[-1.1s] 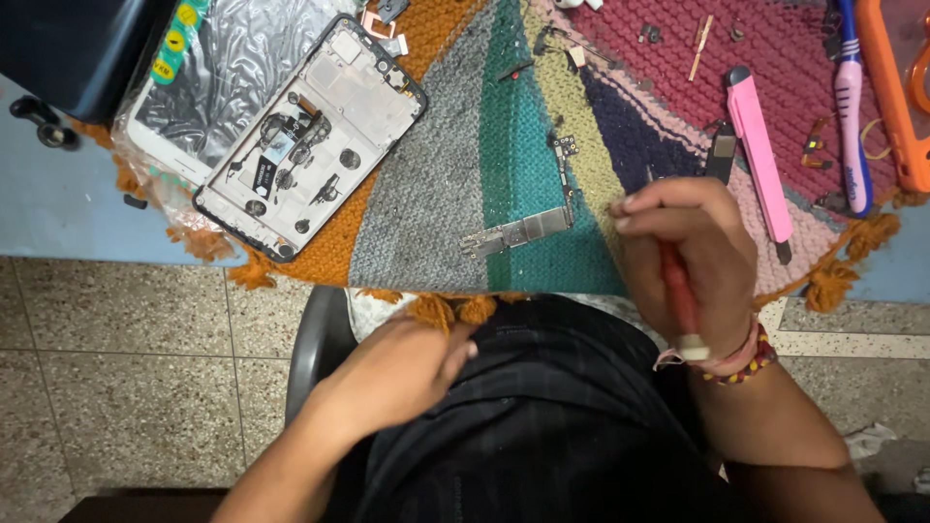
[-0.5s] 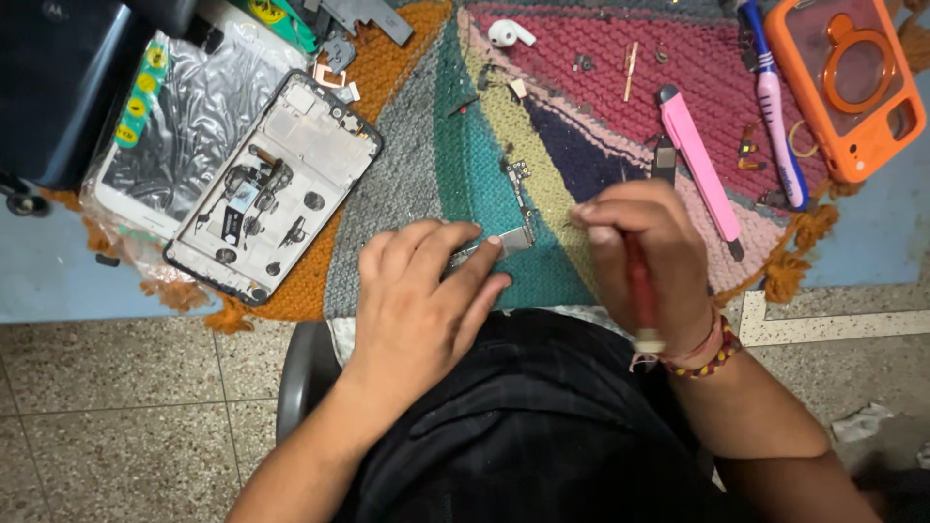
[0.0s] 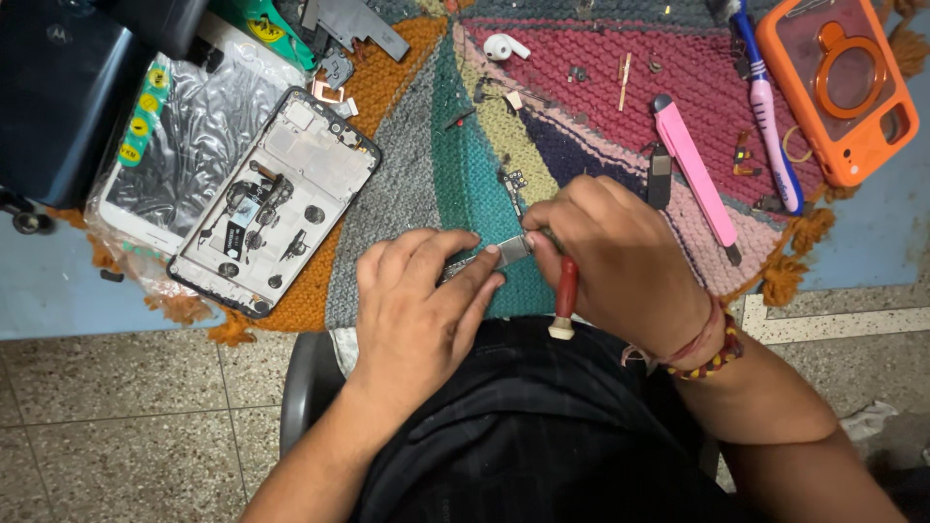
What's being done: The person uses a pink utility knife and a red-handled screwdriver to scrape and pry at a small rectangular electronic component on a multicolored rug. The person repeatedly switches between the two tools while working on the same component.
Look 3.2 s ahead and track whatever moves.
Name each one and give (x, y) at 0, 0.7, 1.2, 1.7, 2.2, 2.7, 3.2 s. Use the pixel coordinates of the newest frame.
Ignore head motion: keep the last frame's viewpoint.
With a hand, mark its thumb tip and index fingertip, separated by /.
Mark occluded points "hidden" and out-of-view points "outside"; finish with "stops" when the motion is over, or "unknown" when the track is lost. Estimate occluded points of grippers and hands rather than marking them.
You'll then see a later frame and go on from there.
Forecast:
red-handled screwdriver: (567, 276) (563, 272) (626, 252) (605, 271) (608, 262) (614, 254) (621, 252)
right hand: (533, 241)/(535, 226) (529, 240)/(533, 231) (570, 234)/(573, 220) (546, 252)/(567, 249) (550, 251)/(572, 243) (557, 246)/(574, 239) (565, 248)/(581, 239)

